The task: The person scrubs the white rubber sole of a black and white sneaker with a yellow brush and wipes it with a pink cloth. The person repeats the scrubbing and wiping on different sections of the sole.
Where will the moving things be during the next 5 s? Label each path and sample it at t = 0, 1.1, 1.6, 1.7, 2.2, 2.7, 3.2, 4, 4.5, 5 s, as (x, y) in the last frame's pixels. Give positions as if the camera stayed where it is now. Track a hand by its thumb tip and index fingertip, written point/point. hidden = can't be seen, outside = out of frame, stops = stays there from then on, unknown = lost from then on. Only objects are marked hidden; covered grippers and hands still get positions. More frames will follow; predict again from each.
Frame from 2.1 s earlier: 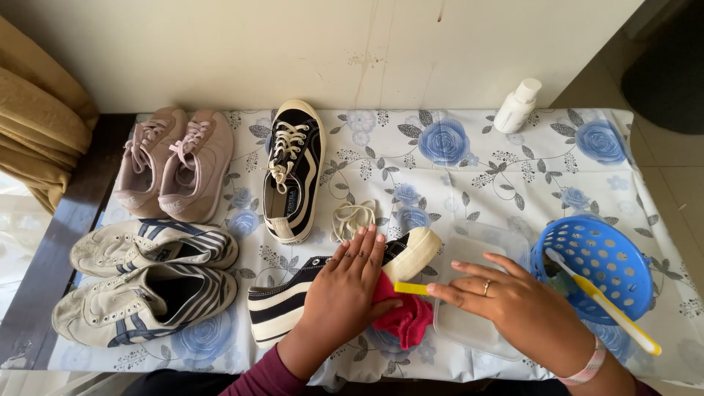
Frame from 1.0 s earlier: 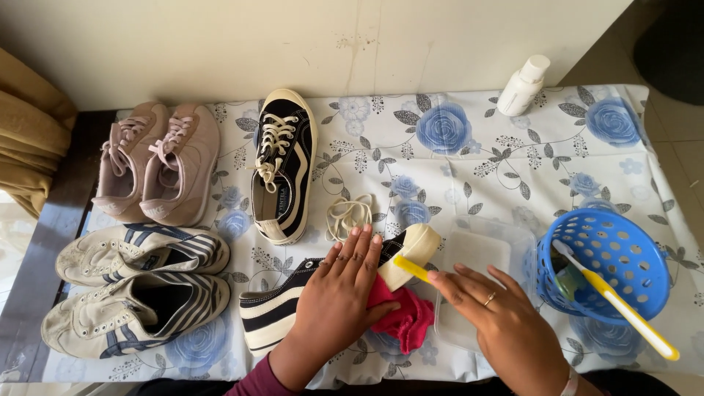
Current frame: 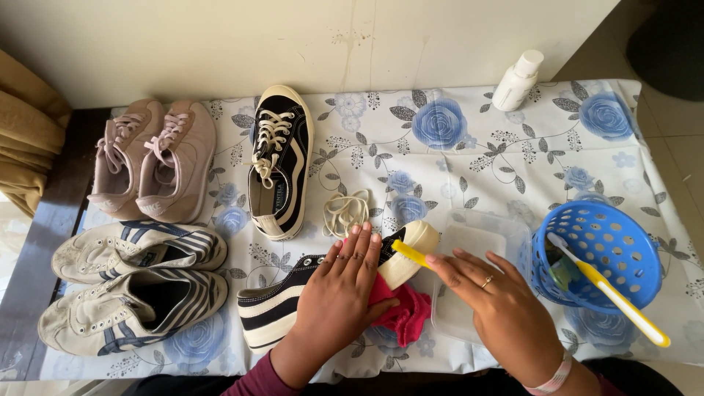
yellow toothbrush: (451, 276) (444, 274) (442, 281) (444, 277) (445, 278) (438, 287) (438, 280) (433, 290) (438, 292) (453, 277)
left hand: (400, 300)/(375, 237) (400, 300)/(375, 237) (400, 298)/(375, 235) (400, 298)/(374, 235) (399, 297)/(372, 234) (399, 296)/(372, 233) (398, 295)/(370, 234) (397, 293)/(366, 232) (395, 292)/(364, 228) (395, 292)/(370, 230)
right hand: (482, 285)/(431, 259) (478, 282)/(424, 255) (473, 289)/(419, 262) (475, 285)/(423, 258) (479, 284)/(427, 257) (468, 292)/(415, 267) (466, 284)/(416, 261) (453, 293)/(408, 273) (473, 298)/(415, 273) (492, 297)/(434, 259)

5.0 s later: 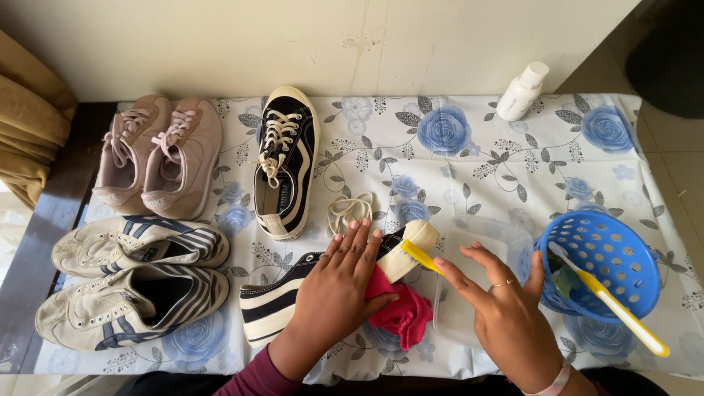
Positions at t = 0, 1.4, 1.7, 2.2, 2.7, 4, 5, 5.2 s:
yellow toothbrush: (456, 282) (444, 303) (442, 305) (449, 296) (465, 280) (468, 277) (477, 267) (492, 269)
left hand: (398, 294)/(376, 232) (395, 293)/(374, 231) (395, 291)/(374, 230) (396, 293)/(378, 230) (399, 293)/(383, 232) (401, 310)/(421, 268) (398, 304)/(410, 255) (400, 307)/(415, 260)
right hand: (495, 302)/(438, 263) (469, 316)/(416, 287) (471, 319)/(416, 289) (482, 309)/(428, 278) (502, 297)/(447, 264) (506, 293)/(450, 258) (513, 292)/(457, 251) (522, 290)/(472, 252)

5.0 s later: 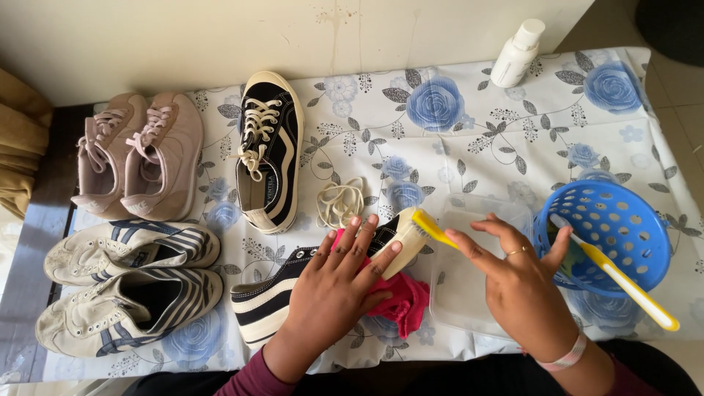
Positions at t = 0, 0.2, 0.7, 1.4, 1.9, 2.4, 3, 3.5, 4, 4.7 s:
black and white sneaker without laces: (327, 276) (328, 276) (341, 284) (342, 277) (334, 275) stops
yellow toothbrush: (469, 252) (485, 253) (531, 295) (550, 311) (513, 314) stops
pink cloth: (397, 297) (398, 296) (411, 297) (407, 296) (389, 292) (407, 282) (400, 294) (395, 299) (389, 294) (384, 294)
left hand: (391, 293)/(398, 244) (393, 296)/(402, 249) (437, 319)/(394, 242) (419, 300)/(390, 231) (383, 292)/(384, 231) (387, 300)/(389, 247) (396, 305)/(392, 249) (397, 310)/(391, 252) (390, 297)/(380, 239) (391, 310)/(380, 244)
right hand: (509, 273)/(448, 235) (518, 272)/(462, 236) (535, 308)/(490, 274) (469, 299)/(460, 275) (413, 320)/(418, 332) (454, 223)/(441, 213) (435, 257)/(407, 238) (410, 286)/(390, 279) (403, 277)/(389, 267) (401, 271)/(389, 266)

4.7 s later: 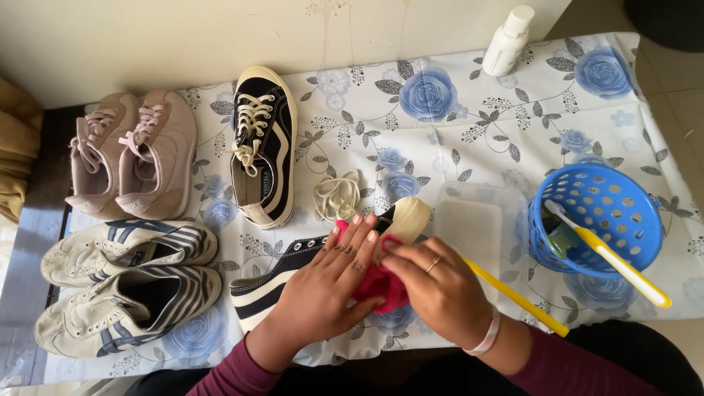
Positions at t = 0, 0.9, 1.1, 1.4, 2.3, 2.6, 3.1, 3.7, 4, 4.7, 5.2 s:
black and white sneaker without laces: (326, 267) (325, 269) (327, 270) (328, 272) (331, 267) (336, 270) (396, 246) (387, 310) (373, 335) (413, 239) (430, 237)
pink cloth: (381, 284) (368, 288) (368, 290) (371, 293) (400, 313) stops
left hand: (388, 300)/(375, 234) (353, 310)/(369, 237) (354, 313)/(372, 241) (358, 316)/(372, 243) (378, 263)/(363, 217) (378, 278)/(368, 232) (403, 284)/(392, 243) outside/(427, 300) outside/(401, 349) (457, 291)/(430, 220) (476, 294)/(454, 232)
right hand: (397, 261)/(384, 256) (371, 280)/(374, 264) (373, 276)/(387, 284) (373, 274)/(375, 268) (415, 259)/(414, 244) (404, 261)/(429, 201) (431, 274)/(472, 219) (417, 355)/(436, 295) (405, 342)/(413, 332) (492, 281)/(490, 232) (492, 279)/(479, 258)

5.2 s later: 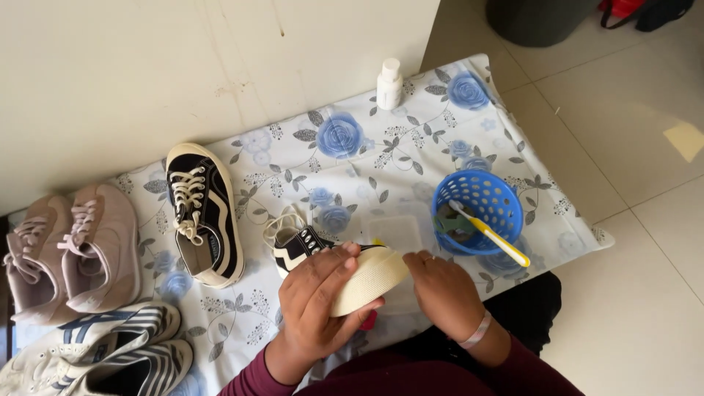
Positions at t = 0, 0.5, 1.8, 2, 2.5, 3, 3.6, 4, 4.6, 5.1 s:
black and white sneaker without laces: (341, 270) (340, 279) (312, 290) (308, 294) (296, 291) (294, 290) (290, 297) (284, 303) (291, 295) (307, 283)
yellow toothbrush: (424, 277) (425, 273) (450, 272) (440, 272) (392, 268) (364, 276) (334, 294) (391, 271) (405, 260) (389, 253)
left hand: (381, 299)/(354, 263) (378, 312)/(352, 272) (355, 323)/(321, 280) (350, 328)/(319, 285) (333, 325)/(293, 278) (332, 325)/(294, 275) (334, 326)/(294, 279) (323, 333)/(285, 284) (337, 325)/(288, 279) (347, 312)/(300, 267)
right hand: (421, 276)/(408, 262) (431, 282)/(420, 263) (454, 286)/(450, 265) (450, 280)/(441, 259) (412, 269)/(395, 261) (387, 267)/(365, 264) (355, 271)/(329, 279) (419, 260)/(390, 263) (420, 259)/(405, 250) (407, 249)/(389, 243)

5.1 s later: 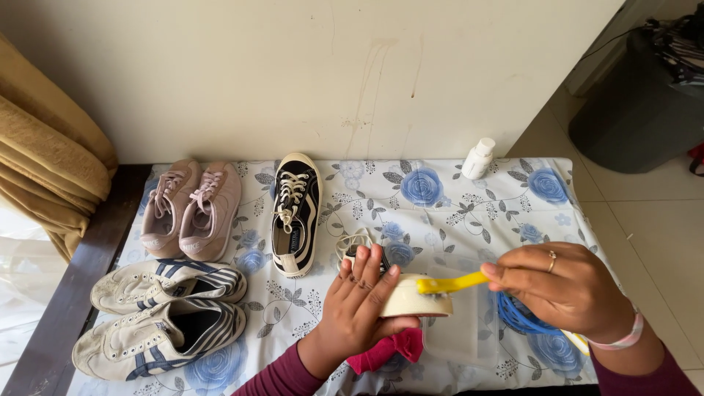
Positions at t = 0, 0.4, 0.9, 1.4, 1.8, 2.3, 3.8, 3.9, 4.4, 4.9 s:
yellow toothbrush: (484, 277) (500, 277) (484, 283) (488, 282) (457, 274) (496, 301) (494, 299) (499, 298) (505, 295) (460, 293)
left hand: (419, 325)/(395, 270) (427, 327)/(407, 275) (415, 330)/(396, 275) (409, 318)/(388, 264) (405, 315)/(384, 261) (411, 322)/(390, 266) (420, 322)/(402, 271) (418, 322)/(400, 270) (418, 323)/(404, 271) (412, 316)/(397, 268)
right hand: (496, 282)/(487, 269) (510, 285)/(504, 270) (498, 286)/(488, 276) (497, 287)/(493, 275) (467, 280)/(461, 269) (497, 306)/(498, 291) (500, 300)/(496, 289) (499, 305)/(503, 290) (532, 304)/(509, 288) (487, 292)/(458, 285)

